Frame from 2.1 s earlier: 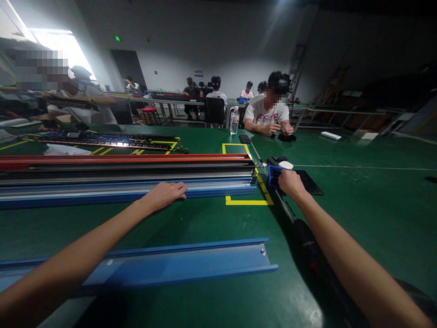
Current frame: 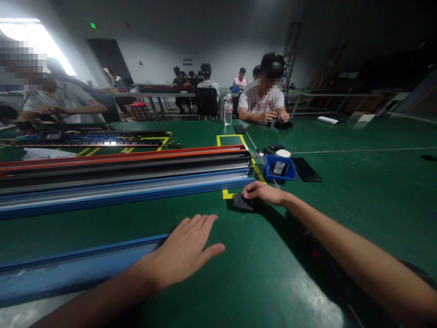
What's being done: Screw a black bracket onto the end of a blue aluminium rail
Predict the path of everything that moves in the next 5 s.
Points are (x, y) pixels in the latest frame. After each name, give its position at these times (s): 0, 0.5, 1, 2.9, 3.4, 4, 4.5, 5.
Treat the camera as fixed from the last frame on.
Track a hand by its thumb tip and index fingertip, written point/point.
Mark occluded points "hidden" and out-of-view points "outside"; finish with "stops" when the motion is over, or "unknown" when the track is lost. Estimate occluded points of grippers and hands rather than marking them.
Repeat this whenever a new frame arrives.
blue aluminium rail: (89, 269) (68, 272) stops
black bracket: (244, 202) (243, 204) (240, 207) (195, 249) stops
black cordless drill: (318, 251) (318, 251) (318, 251) (331, 260) (320, 247) (298, 222) (261, 218) (266, 226)
left hand: (222, 245)/(217, 218) (217, 230)/(217, 226) (208, 214)/(210, 220) (229, 198)/(231, 203) (222, 223)/(222, 222) (222, 268)/(227, 262) (221, 283)/(222, 278) (218, 283)/(214, 280)
right hand: (243, 198)/(245, 202) (243, 199)/(248, 203) (242, 203)/(245, 204) (349, 273)/(328, 238) unknown

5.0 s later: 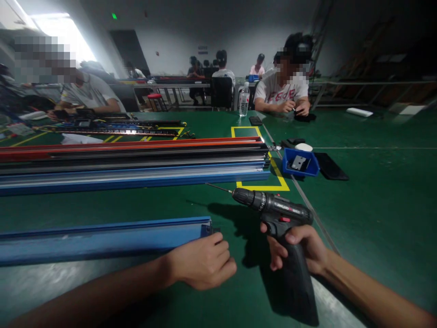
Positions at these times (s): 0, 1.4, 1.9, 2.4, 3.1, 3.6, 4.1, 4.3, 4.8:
black bracket: (207, 230) (207, 230) (207, 230) (207, 230) (207, 230) (214, 239) (215, 233) (213, 232) (213, 227)
black cordless drill: (283, 220) (284, 216) (284, 215) (284, 215) (287, 215) (308, 213) (301, 216) (300, 219) (304, 220)
small screw: hidden (202, 201) (201, 201) (202, 201) (202, 201) (223, 187) (216, 195) (214, 203) (214, 206)
left hand: (230, 270)/(226, 267) (200, 195)/(199, 209) (200, 196)/(199, 206) (200, 197)/(200, 207) (193, 194)/(206, 202) (215, 260)/(222, 220) (216, 249)/(223, 223) (216, 250)/(220, 222) (215, 244)/(220, 216)
right hand: (288, 238)/(263, 229) (289, 225)/(272, 233) (288, 226)/(272, 232) (288, 227)/(274, 232) (291, 227)/(276, 233) (312, 224)/(297, 229) (305, 228)/(289, 234) (303, 232)/(289, 239) (307, 231)/(293, 239)

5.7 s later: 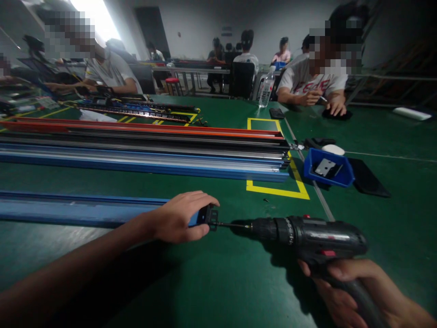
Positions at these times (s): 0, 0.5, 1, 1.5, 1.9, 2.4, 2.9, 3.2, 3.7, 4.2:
blue aluminium rail: (102, 211) (104, 212) (99, 213) (100, 213) (98, 213) (101, 213) (102, 213) (104, 213) (104, 211) (93, 211)
black cordless drill: (322, 247) (319, 248) (317, 250) (316, 249) (315, 249) (315, 252) (314, 256) (313, 255) (310, 248) (312, 249)
small screw: (216, 224) (215, 227) (215, 230) (214, 228) (215, 229) (214, 231) stops
left hand: (208, 226)/(218, 207) (213, 205)/(214, 209) stops
right hand: (329, 269)/(308, 272) (325, 275)/(303, 276) (322, 273)/(300, 276) (319, 271)/(299, 275) (320, 273)/(299, 275) (317, 275)/(295, 276) (329, 291)/(295, 281) (330, 292)/(294, 282) (325, 280)/(296, 278) (324, 279)/(296, 275)

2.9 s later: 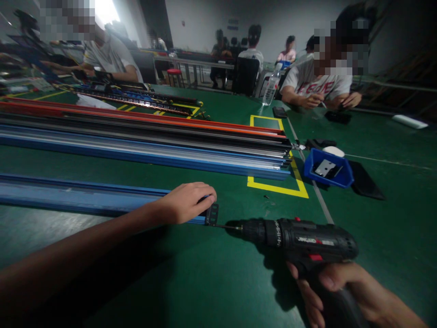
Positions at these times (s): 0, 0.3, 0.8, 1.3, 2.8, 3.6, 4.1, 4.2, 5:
blue aluminium rail: (102, 200) (104, 199) (104, 198) (94, 197) (80, 198) (81, 199) (83, 198) (83, 198) (88, 198)
black cordless drill: (313, 251) (312, 250) (309, 243) (311, 244) (308, 233) stops
left hand: (215, 198)/(214, 203) (215, 198)/(215, 203) (215, 199)/(214, 204) (215, 199)/(213, 204) (215, 201)/(216, 205) (212, 212)/(210, 218) (212, 211)/(210, 218) (212, 211)/(210, 218) (216, 208)/(213, 214)
right hand: (326, 284)/(293, 274) (327, 285)/(292, 275) (322, 274)/(294, 271) (321, 273)/(295, 268) (315, 258)/(297, 259) stops

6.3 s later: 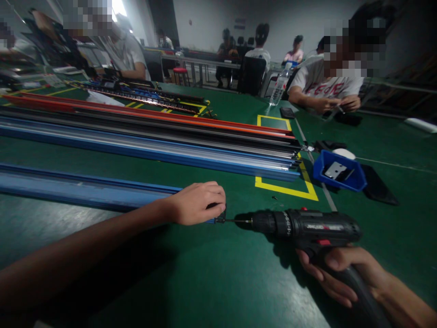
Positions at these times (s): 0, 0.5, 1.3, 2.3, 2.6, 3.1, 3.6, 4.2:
blue aluminium rail: (108, 193) (113, 194) (112, 193) (117, 194) stops
right hand: (328, 262)/(307, 260) (327, 260)/(307, 260) (327, 259)/(307, 259) (325, 258)/(305, 259) (326, 258)/(306, 260) (326, 257)/(306, 258) (324, 256)/(306, 259) (324, 253)/(303, 257)

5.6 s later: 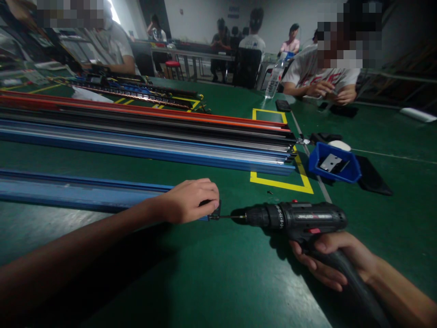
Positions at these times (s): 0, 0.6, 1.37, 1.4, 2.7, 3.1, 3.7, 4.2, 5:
blue aluminium rail: (104, 195) (105, 194) (105, 195) (105, 195) (108, 195) (108, 195) (109, 195) (109, 195) (117, 196)
left hand: (219, 205)/(214, 211) (219, 205)/(215, 211) (218, 194)/(224, 196) (218, 193)/(224, 195) (220, 201)/(217, 206) unknown

